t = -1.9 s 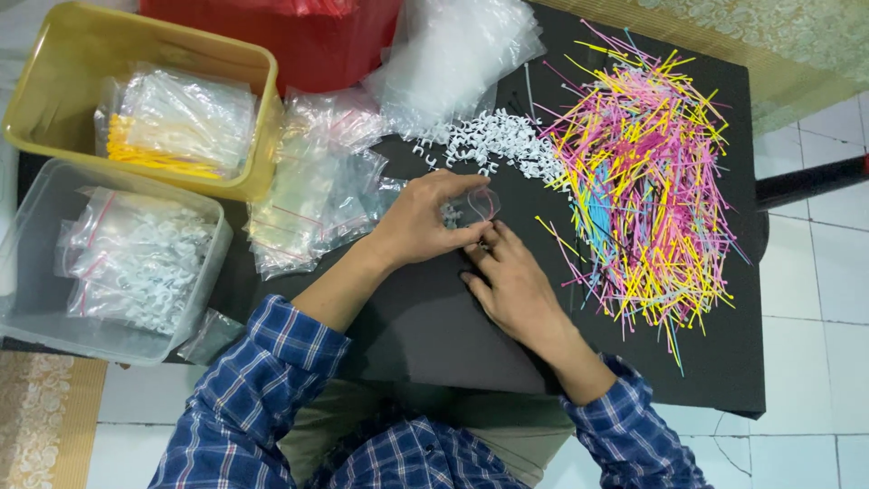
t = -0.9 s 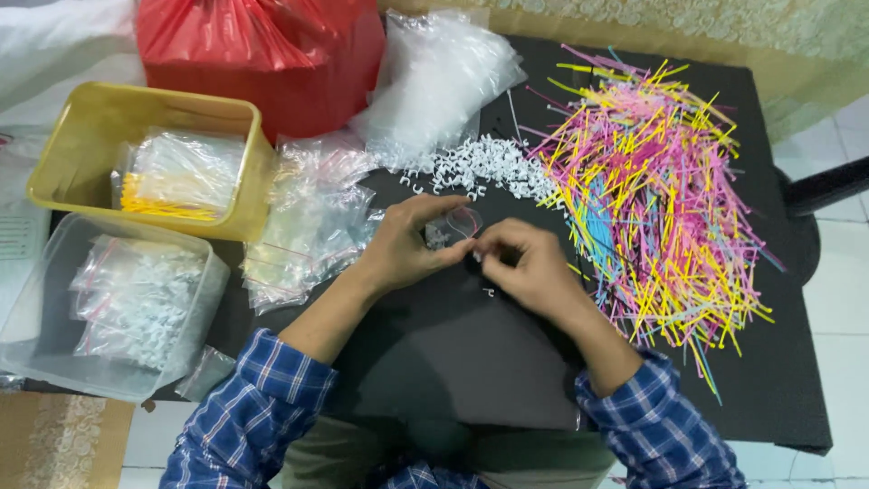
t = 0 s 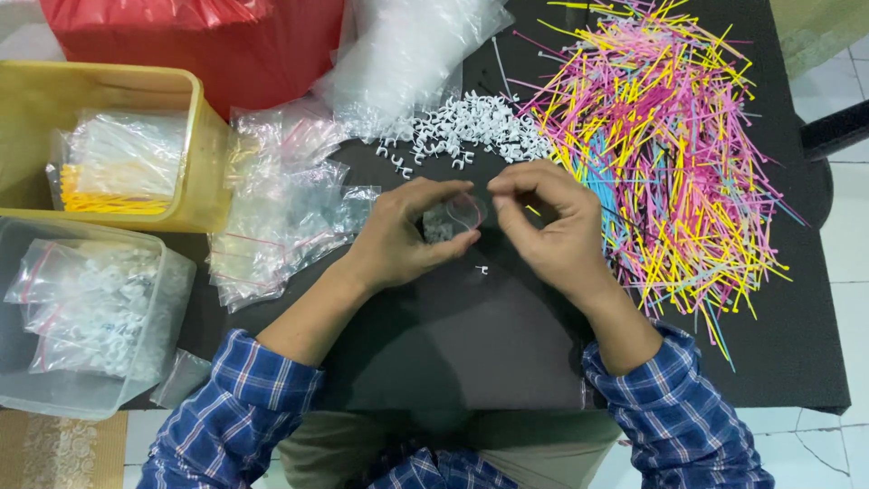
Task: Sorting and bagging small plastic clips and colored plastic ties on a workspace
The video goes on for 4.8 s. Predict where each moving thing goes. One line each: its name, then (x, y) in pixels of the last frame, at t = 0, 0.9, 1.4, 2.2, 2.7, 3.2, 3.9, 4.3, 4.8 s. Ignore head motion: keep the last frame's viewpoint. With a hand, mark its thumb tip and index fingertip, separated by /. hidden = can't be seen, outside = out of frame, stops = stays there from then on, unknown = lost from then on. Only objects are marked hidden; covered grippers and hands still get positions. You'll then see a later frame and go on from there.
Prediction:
small white plastic clip: (482, 270) (464, 250) (467, 208) hidden hidden hidden hidden hidden hidden
left hand: (472, 238)/(471, 186) (465, 232)/(460, 178) (475, 240)/(469, 187) (465, 228)/(459, 175) (476, 241)/(470, 190) (431, 202)/(429, 163) (421, 211)/(424, 172) (423, 212)/(428, 174) (426, 214)/(434, 177)
right hand: (496, 197)/(489, 188) (474, 247)/(468, 243) (477, 201)/(462, 184) (465, 253)/(463, 240) (469, 204)/(464, 192) (499, 178)/(495, 172) (469, 210)/(458, 203) (462, 224)/(456, 219) (452, 239)/(459, 221)

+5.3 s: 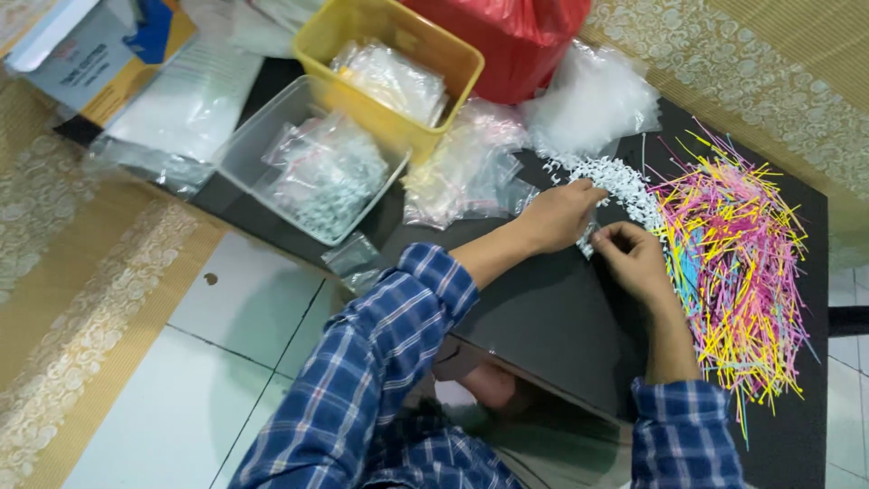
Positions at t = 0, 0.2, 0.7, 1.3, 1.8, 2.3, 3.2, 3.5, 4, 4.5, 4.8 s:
small clear zip bag of white clips: (588, 238) (592, 227) (350, 126) hidden hidden hidden hidden hidden hidden hidden hidden
bunch of blue plastic ties: (688, 268) (688, 268) (688, 268) (688, 268) (688, 268) (688, 268) (692, 258) (689, 260) (720, 259) (730, 259) (728, 259)
left hand: (585, 212)/(603, 198) (599, 202)/(619, 177) (363, 117)/(370, 89) (502, 211)/(514, 174) (628, 290)/(634, 274) (661, 268)/(678, 264) stops
right hand: (592, 236)/(594, 238) (599, 229)/(600, 225) (401, 157)/(401, 164) (527, 214)/(529, 205) (718, 276)/(707, 273) (718, 267)/(710, 276) (700, 269)/(711, 286) (704, 267)/(708, 288) (732, 274)/(722, 286) (735, 273)/(731, 284) (735, 273)/(733, 282)

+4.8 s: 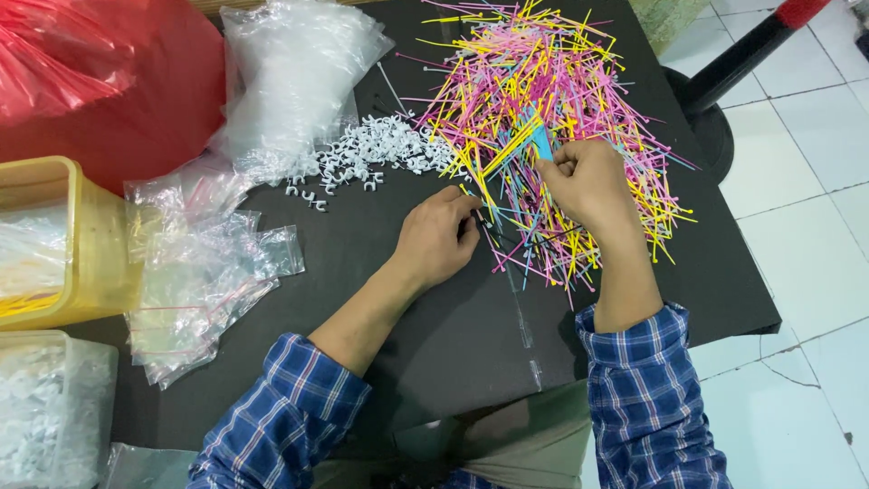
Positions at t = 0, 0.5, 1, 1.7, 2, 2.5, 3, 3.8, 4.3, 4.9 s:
bunch of blue plastic ties: (542, 144) (533, 151) (534, 143) (502, 139) (501, 136) (500, 142) (517, 189) (421, 261) (404, 267) (398, 264)
left hand: (469, 225)/(478, 208) (488, 205)/(504, 179) (498, 180)/(503, 152) (508, 161)/(513, 166) (502, 153)/(511, 162) (500, 140)/(507, 165) (514, 190)/(511, 212) (387, 248)/(372, 263) (425, 262)/(379, 270) (418, 279)/(380, 270)
right hand: (544, 168)/(551, 176) (535, 174)/(544, 180) (539, 173)/(543, 180) (517, 172)/(512, 173) (508, 189)/(508, 185) (542, 169)/(530, 147) (533, 146)/(510, 122) (409, 226)/(404, 229) (415, 221)/(410, 211) (419, 235)/(394, 214)

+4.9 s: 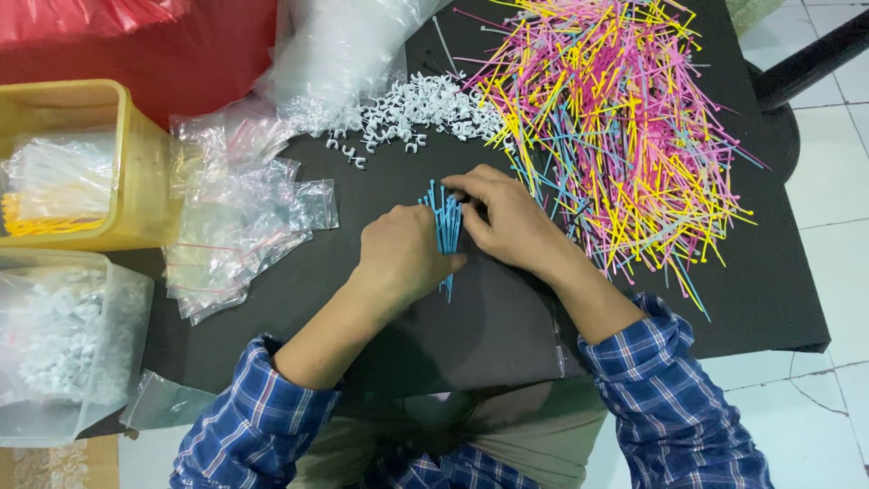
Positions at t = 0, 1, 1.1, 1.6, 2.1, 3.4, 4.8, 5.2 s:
single blue plastic tie: hidden hidden hidden hidden hidden (578, 133) (463, 222) (457, 234)
left hand: (460, 252)/(421, 238) (413, 218)/(429, 183) (412, 217)/(431, 183) (415, 217)/(434, 188) (452, 189)/(467, 165) (490, 201)/(502, 190) (428, 153)/(437, 144) (429, 163)/(435, 145)
right hand: (467, 206)/(444, 182) (449, 298)/(439, 178) (447, 292)/(440, 175) (446, 260)/(437, 180) (558, 157)/(572, 165) (579, 123)/(580, 126) (466, 219)/(462, 220) (484, 204)/(456, 188)

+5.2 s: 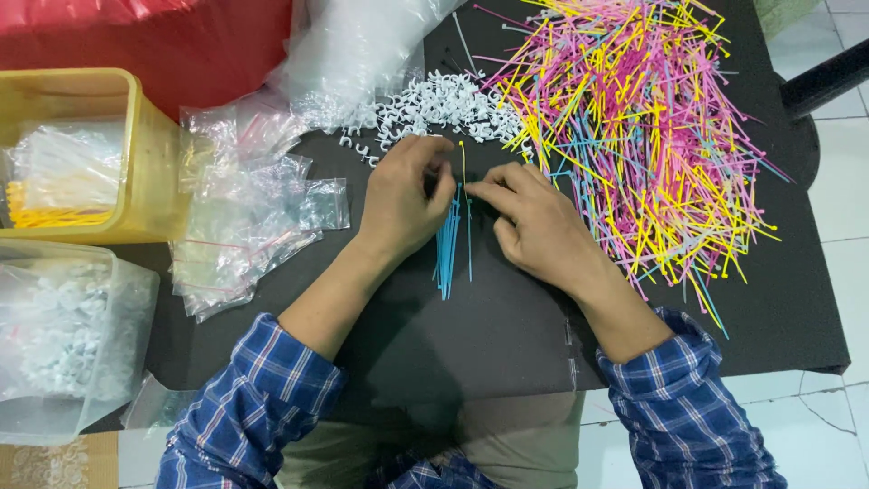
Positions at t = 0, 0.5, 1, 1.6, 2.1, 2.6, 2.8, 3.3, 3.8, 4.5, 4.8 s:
bunch of blue plastic ties: (447, 244) (453, 236) (456, 228) (460, 236) (456, 236) (460, 233) (459, 232) (438, 290) stops
single yellow plastic tie: (463, 166) (471, 184) (512, 212) stops
left hand: (444, 165)/(451, 147) (478, 234)/(432, 152) (463, 232)/(434, 155) (463, 221)/(454, 158) (466, 223)/(466, 173) (466, 224)/(467, 178) (470, 222)/(471, 181) (466, 196)/(484, 164) (470, 198)/(475, 186) (468, 195)/(471, 194) (467, 192)/(467, 191)
right hand: (500, 210)/(470, 192) (509, 207)/(475, 191) (560, 196)/(542, 193) (558, 187)/(558, 176) (552, 195)/(560, 198) (565, 195)/(569, 198) (583, 179)/(584, 180) (525, 194)/(522, 190) (537, 186)/(535, 181) (536, 193)/(529, 189) (549, 194)/(540, 185)

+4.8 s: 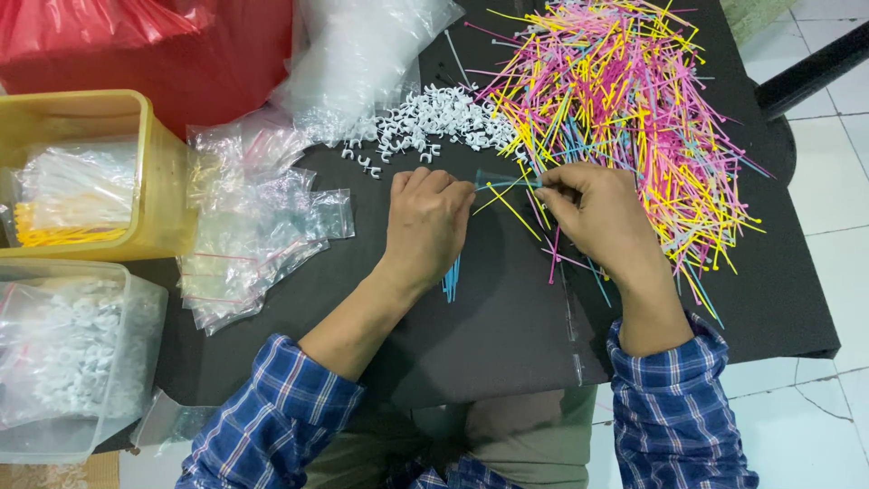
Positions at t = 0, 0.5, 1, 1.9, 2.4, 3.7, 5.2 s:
bunch of blue plastic ties: (451, 278) (457, 230) (455, 229) (448, 219) (448, 217) (459, 217) (452, 239)
single blue plastic tie: (509, 183) (481, 193) (469, 236) stops
left hand: (468, 193)/(469, 192) (439, 233)/(435, 231) (435, 266)/(429, 260) (445, 247)/(440, 243) (448, 244)/(442, 244) (460, 243)/(453, 248) (439, 239)/(430, 257)
right hand: (546, 193)/(538, 185) (507, 220)/(511, 227) (484, 233)/(499, 245) (566, 188)/(568, 182) (551, 194)/(556, 188) (609, 186)/(606, 191) (553, 224)/(554, 224)

